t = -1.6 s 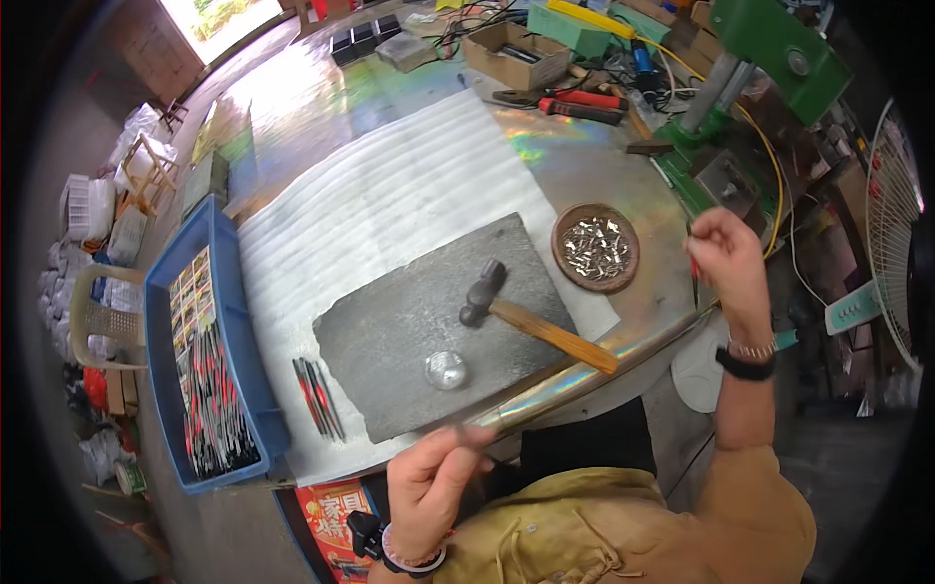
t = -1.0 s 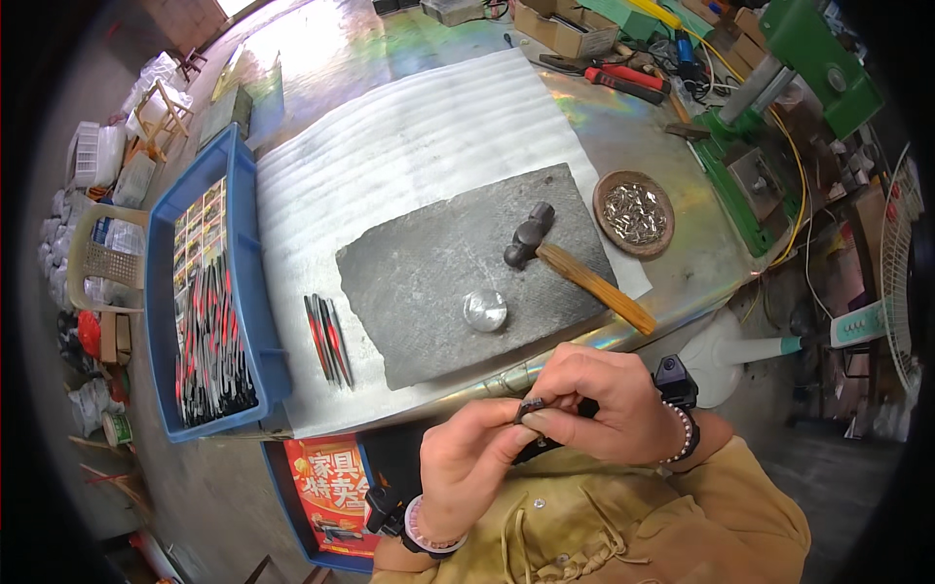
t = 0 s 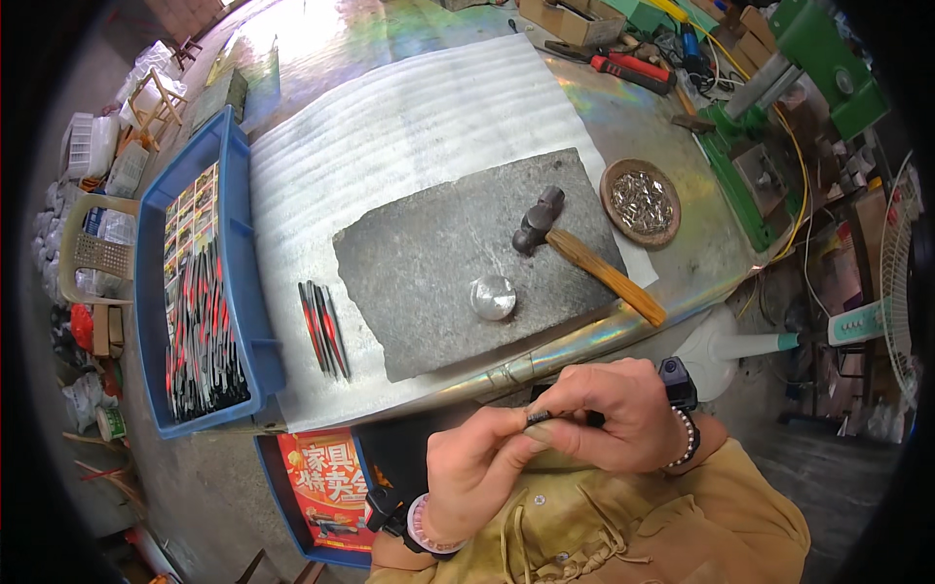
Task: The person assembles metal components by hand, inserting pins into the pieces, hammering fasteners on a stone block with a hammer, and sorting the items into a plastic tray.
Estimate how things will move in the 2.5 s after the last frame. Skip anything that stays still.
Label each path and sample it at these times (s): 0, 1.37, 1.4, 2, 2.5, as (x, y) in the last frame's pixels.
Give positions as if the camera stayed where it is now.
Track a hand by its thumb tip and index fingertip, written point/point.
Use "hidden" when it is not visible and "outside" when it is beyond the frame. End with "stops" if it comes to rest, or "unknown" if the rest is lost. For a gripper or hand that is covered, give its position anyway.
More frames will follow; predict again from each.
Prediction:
red and black metal strip: (544, 418) (557, 439) (557, 440) (559, 439) (567, 439)
red and black metal strip: (532, 420) (550, 439) (550, 440) (552, 439) (560, 439)
left hand: (535, 433)/(526, 421) (550, 413)/(558, 411) (549, 412)/(558, 411) (550, 414)/(563, 415) (564, 416)/(566, 415)
right hand: (541, 430)/(539, 413) (545, 377)/(566, 386) (546, 376)/(567, 386) (556, 374)/(572, 390) (576, 373)/(580, 387)

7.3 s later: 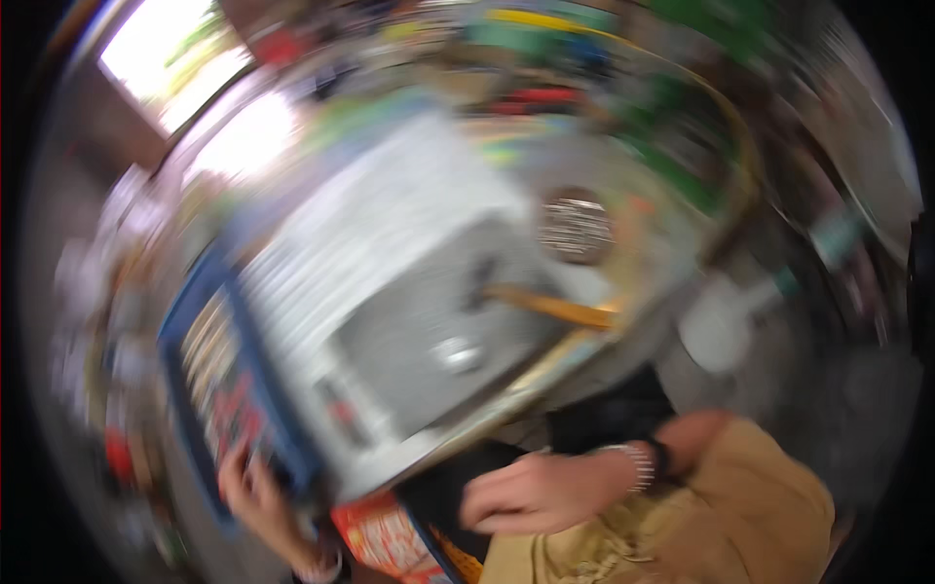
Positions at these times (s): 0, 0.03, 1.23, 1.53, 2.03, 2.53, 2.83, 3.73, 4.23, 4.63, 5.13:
left hand: (264, 444)/(254, 433) (258, 455)/(246, 444) (267, 369)/(257, 361) (227, 417)/(218, 408) (248, 479)/(236, 467) (229, 432)/(227, 431) (236, 408)/(235, 408) (240, 404)/(236, 410) (234, 409)/(232, 406) (233, 411)/(226, 406) (196, 412)/(191, 399)
right hand: (497, 527)/(490, 521) (477, 538)/(471, 531) (653, 465)/(650, 469) (650, 451)/(649, 454) (634, 449)/(622, 448) (525, 519)/(516, 515) (526, 506)/(520, 500) (523, 503)/(520, 495) (527, 500)/(526, 489) (531, 501)/(529, 491) (573, 378)/(564, 370)

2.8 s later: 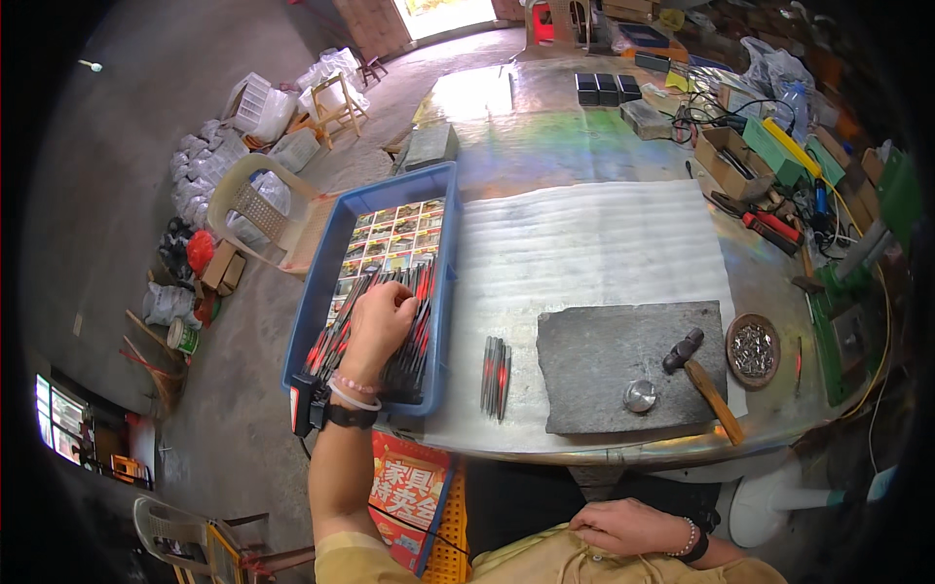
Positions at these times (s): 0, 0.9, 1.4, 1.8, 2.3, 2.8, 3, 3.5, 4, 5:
wooden-handled hammer: (703, 384) (703, 384) (703, 384) (703, 384) (703, 384) (700, 375) (705, 377) (773, 337) (751, 331) (785, 327)
red and black metal strip: hidden hidden hidden hidden (366, 270) (513, 436) (531, 448) (528, 433) (537, 430) (519, 437)
left hand: (410, 298)/(405, 297) (402, 295)/(393, 297) (393, 295)/(392, 291) (392, 295)/(387, 287) (364, 273)/(365, 259) (497, 448)/(496, 434) (532, 463)/(538, 438) (524, 439)/(532, 418) (533, 431)/(543, 421) (556, 437)/(555, 431)
right hand: (580, 536)/(575, 528) (571, 532)/(572, 525) (574, 533)/(579, 524) (576, 536)/(580, 527) (710, 459)/(712, 449) (712, 403)/(718, 391) (718, 410)/(726, 393) (771, 356)/(781, 337) (751, 351)/(759, 347) (771, 340)/(770, 345)

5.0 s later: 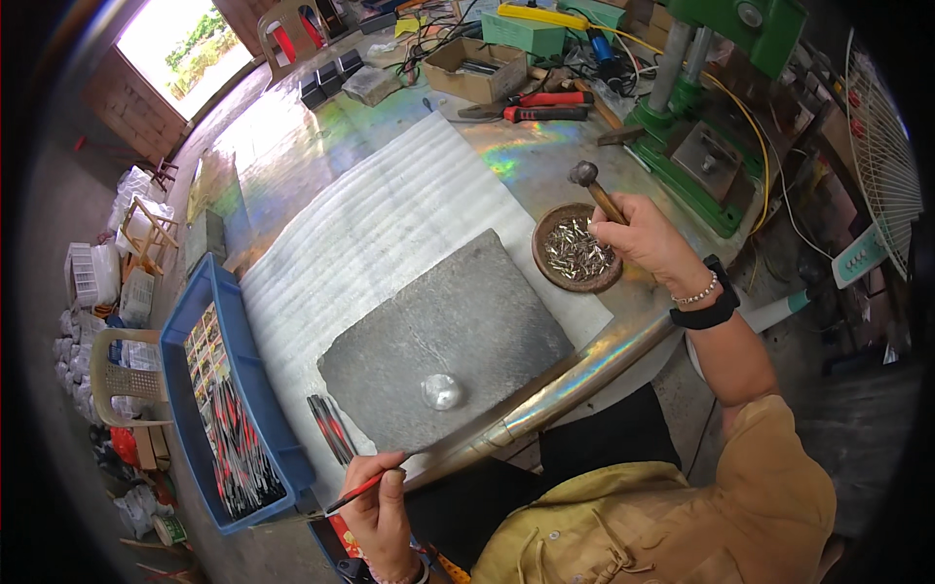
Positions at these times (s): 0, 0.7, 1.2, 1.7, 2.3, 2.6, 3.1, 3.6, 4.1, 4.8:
wooden-handled hammer: (603, 201) (533, 409) (545, 405) (534, 438) (534, 433) (531, 433) (509, 399) (454, 382) (482, 345) (480, 351)
red and black metal strip: (364, 486) (497, 506) (486, 495) (442, 465) (447, 462) (439, 476) (407, 470) (355, 449) (375, 414) (391, 425)
left hand: (396, 468)/(397, 460) (513, 474)/(508, 450) (521, 479)/(518, 460) (460, 475)/(466, 459) (463, 474)/(471, 456) (478, 476)/(475, 464) (418, 472)/(429, 463) (380, 445)/(385, 435) (417, 404)/(417, 397) (428, 407)/(427, 401)
right hand: (593, 226)/(596, 231) (521, 447)/(526, 440) (520, 440)/(526, 437) (518, 472)/(508, 464) (519, 477)/(508, 466) (516, 472)/(507, 464) (498, 435)/(492, 402) (467, 404)/(450, 363) (474, 386)/(468, 364) (475, 391)/(471, 368)

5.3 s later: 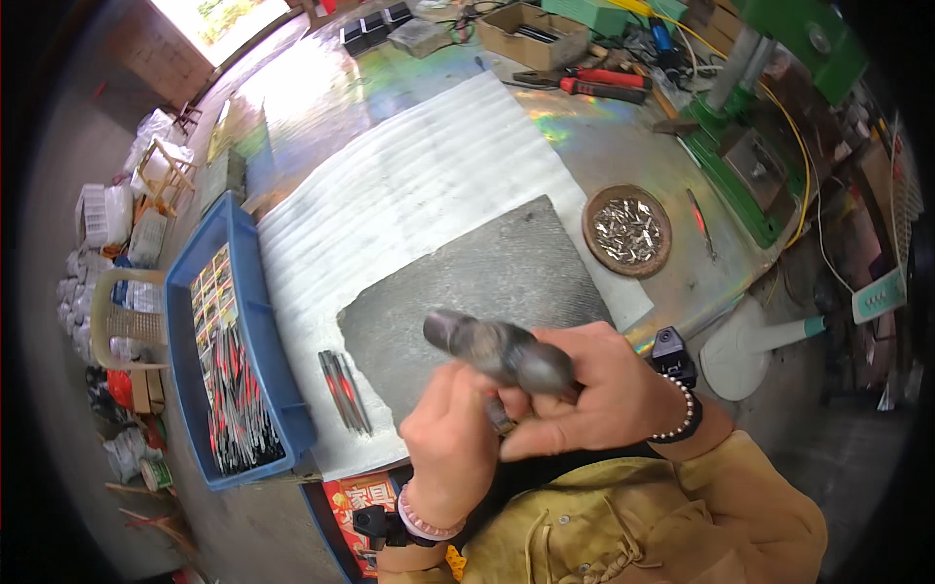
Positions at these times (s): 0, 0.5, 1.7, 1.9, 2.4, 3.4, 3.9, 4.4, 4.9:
wooden-handled hammer: (526, 366) (590, 357) (648, 432) (560, 416) (627, 388) (556, 313) stops
red and black metal strip: (700, 222) (700, 222) (700, 222) (700, 222) (700, 222) (695, 204) (704, 217) (592, 438) (521, 450)
red and black metal strip: (497, 415) (511, 387) (498, 371) (498, 372) (500, 375) (446, 413) (494, 434) (538, 433) (515, 451)
left hand: (478, 399)/(495, 373) (492, 389)/(499, 363) (487, 379)/(495, 366) (485, 376)/(492, 365) (481, 375)/(490, 364) (439, 404)/(466, 395) (494, 432)/(508, 416) (543, 454)/(545, 430) (526, 467)/(518, 458)
right hand: (509, 437)/(498, 384) (575, 424)/(557, 353) (624, 472)/(591, 395) (618, 455)/(562, 382) (625, 444)/(588, 358) (692, 207)/(701, 201) (708, 221)/(712, 213) (593, 446)/(590, 432) (521, 462)/(524, 443)

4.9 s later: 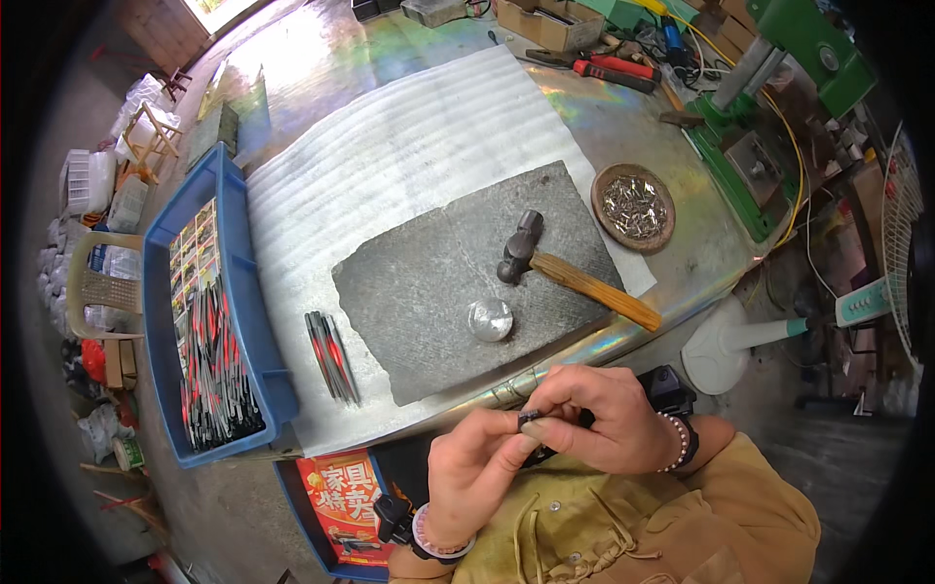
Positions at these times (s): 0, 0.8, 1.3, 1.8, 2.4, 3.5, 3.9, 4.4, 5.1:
red and black metal strip: (533, 418) (544, 450) (555, 472) (563, 463) (560, 458) (561, 466) (560, 459) (561, 451) (578, 451)
red and black metal strip: (523, 420) (539, 452) (547, 466) (557, 456) (557, 452) (561, 457) (559, 453) (558, 446) (570, 447)
left hand: (536, 437)/(526, 429) (544, 437)/(546, 435) (554, 458)/(557, 451) (559, 436)/(560, 437) (561, 423)/(560, 434) (573, 436)/(570, 443) (571, 430)/(567, 438) (566, 419)/(566, 427) (582, 426)/(580, 433)
right hand: (534, 430)/(537, 409) (536, 415)/(554, 413) (552, 441)/(563, 435) (546, 409)/(567, 410) (558, 396)/(571, 409) (576, 403)/(585, 411) (570, 398)/(582, 406) (567, 394)/(580, 402) (586, 394)/(594, 402)

